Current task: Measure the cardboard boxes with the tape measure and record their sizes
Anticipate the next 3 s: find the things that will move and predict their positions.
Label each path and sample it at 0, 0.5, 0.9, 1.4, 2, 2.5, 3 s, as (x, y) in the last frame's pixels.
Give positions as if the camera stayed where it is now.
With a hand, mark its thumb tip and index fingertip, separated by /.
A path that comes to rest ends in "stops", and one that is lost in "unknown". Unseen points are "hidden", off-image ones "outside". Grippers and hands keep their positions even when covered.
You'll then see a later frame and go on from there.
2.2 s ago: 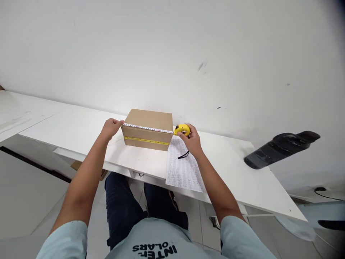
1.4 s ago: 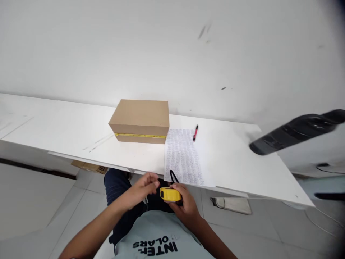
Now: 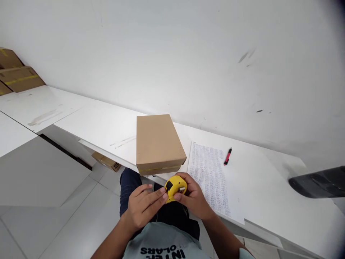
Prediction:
brown cardboard box with yellow tape: (159, 143) (159, 143) (159, 143) (159, 143) (160, 142) (167, 143) (154, 125)
yellow tape measure: (176, 188) (210, 148) (199, 151) (193, 176) (178, 178) (160, 197) (186, 183)
left hand: (158, 201)/(170, 200) (124, 164)/(124, 155) (135, 165)/(139, 159) (161, 193)/(164, 191) (149, 177)/(136, 163) (159, 161)/(165, 149) (170, 196)/(175, 191)
right hand: (173, 194)/(174, 177) (206, 153)/(212, 139) (198, 155)/(201, 142) (188, 182)/(189, 167) (177, 180)/(182, 162) (159, 202)/(156, 184) (185, 192)/(186, 174)

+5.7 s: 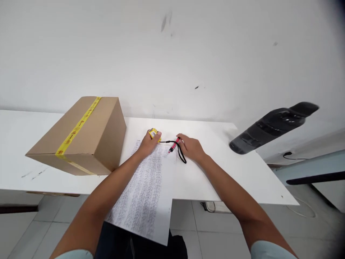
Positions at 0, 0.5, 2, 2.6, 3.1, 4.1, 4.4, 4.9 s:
yellow tape measure: hidden (149, 134) (152, 135) (152, 136) (152, 135) (108, 236) outside (104, 218)
red and black pen: (174, 145) (183, 150) (177, 153) (177, 154) (177, 152) (167, 164) (130, 175) (130, 175)
right hand: (179, 142)/(175, 138) (168, 147)/(167, 157) (161, 152)/(170, 161) (161, 152)/(171, 161) (162, 152)/(173, 160) (169, 154)/(164, 153) (132, 199)/(132, 174) (97, 228)/(113, 204)

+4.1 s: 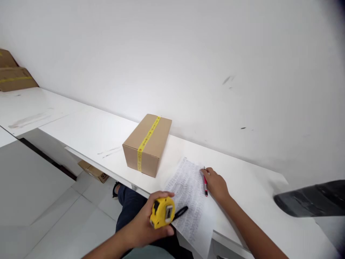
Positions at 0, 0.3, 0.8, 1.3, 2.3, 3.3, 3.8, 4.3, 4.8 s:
brown cardboard box with yellow tape: (147, 144) (147, 144) (147, 144) (147, 144) (147, 144) (161, 156) stops
yellow tape measure: (163, 212) (149, 220) (166, 199) (177, 149) (178, 194) (225, 188) (184, 183) (207, 150) (229, 155)
red and black pen: (205, 183) (216, 185) stops
left hand: (174, 233)/(168, 196) (157, 248)/(150, 202) (134, 195)/(139, 194) (116, 139)/(118, 135) (158, 205)/(157, 204) (136, 165)/(143, 157) (136, 187)/(141, 188) (122, 166)/(123, 157) (115, 168)/(118, 164)
right hand: (205, 176)/(199, 173) (177, 197)/(174, 179) (163, 202)/(166, 193) (173, 152)/(181, 141) (176, 197)/(180, 181) (229, 186)/(219, 185) (182, 188)/(188, 170) (207, 153)/(211, 141) (226, 160)/(233, 148)

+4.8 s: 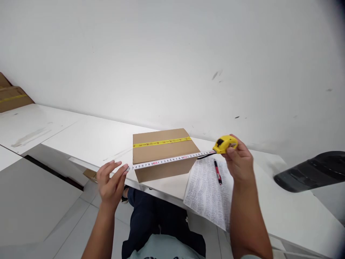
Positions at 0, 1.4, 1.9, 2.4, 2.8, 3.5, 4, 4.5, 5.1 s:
brown cardboard box with yellow tape: (163, 154) (160, 165) (160, 159) (166, 155) stops
yellow tape measure: (225, 144) (199, 159) (189, 147) (199, 188) (185, 209) (212, 166) (206, 166) (192, 208) (200, 207)
left hand: (124, 171)/(127, 166) (144, 200)/(134, 178) (160, 200)/(157, 188) (153, 195)/(140, 178) (176, 219)/(177, 211) (120, 174)/(123, 166) (141, 178)/(142, 172) (168, 214)/(173, 209) (204, 225)/(199, 197)
right hand: (224, 149)/(229, 137) (198, 157)/(191, 149) (185, 146)/(189, 136) (201, 194)/(199, 185) (189, 218)/(181, 201) (210, 172)/(216, 157) (209, 172)/(213, 158) (199, 217)/(196, 200) (221, 158)/(225, 155)

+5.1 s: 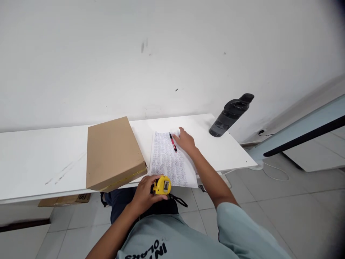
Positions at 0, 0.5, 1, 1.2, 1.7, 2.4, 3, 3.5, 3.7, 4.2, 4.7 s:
brown cardboard box with yellow tape: (114, 154) (114, 154) (114, 154) (114, 154) (114, 154) (114, 154) (114, 154) (114, 154) (114, 154) (114, 154) (116, 161)
yellow tape measure: (162, 186) (169, 177) (168, 176) (169, 177) (168, 177) (168, 176) (168, 176) (169, 177) (169, 178) (169, 182) (84, 226)
red and black pen: (173, 142) (186, 126) (194, 138) (194, 138) (193, 138) (193, 139) (194, 138) (195, 138) (194, 138) (197, 142) (152, 173)
left hand: (167, 199)/(161, 177) (171, 187)/(166, 171) (171, 185)/(165, 170) (171, 186)/(165, 170) (171, 185)/(165, 170) (171, 185)/(165, 170) (170, 185)/(165, 170) (171, 186)/(166, 170) (171, 186)/(166, 171) (177, 191)/(170, 175) (83, 254)/(66, 224)
right hand: (171, 135)/(174, 131) (183, 131)/(181, 132) (180, 134)/(183, 141) (180, 136)/(184, 142) (180, 137)/(183, 142) (182, 137)/(186, 143) (182, 137)/(185, 142) (183, 137)/(186, 142) (183, 137)/(187, 142) (186, 137)/(186, 143) (142, 170)/(143, 152)

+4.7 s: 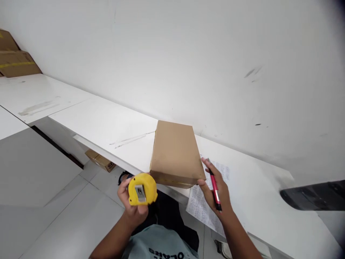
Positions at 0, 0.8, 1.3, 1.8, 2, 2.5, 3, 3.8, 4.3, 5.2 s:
brown cardboard box with yellow tape: (176, 154) (205, 150) (214, 153) (169, 141) (158, 147) stops
yellow tape measure: (142, 190) (202, 196) (193, 165) (134, 162) (128, 176) (146, 199) (177, 193) (197, 151) (195, 153) (191, 193)
red and black pen: (215, 189) (224, 210) (243, 195) (173, 157) (172, 162) (215, 174) stops
left hand: (141, 212)/(128, 178) (199, 221)/(192, 177) (194, 180)/(183, 152) (125, 168)/(128, 158) (120, 178)/(129, 169) (154, 223)/(135, 191) (177, 210)/(175, 184) (130, 174)/(133, 160) (137, 168)/(141, 162) (161, 188)/(156, 166)
right hand: (197, 178)/(203, 162) (214, 192)/(214, 183) (228, 180)/(228, 169) (154, 152)/(156, 139) (157, 151)/(154, 141) (215, 173)/(212, 161) (173, 202)/(168, 184) (194, 156)/(200, 143) (191, 157)/(197, 145) (188, 195)/(196, 178)

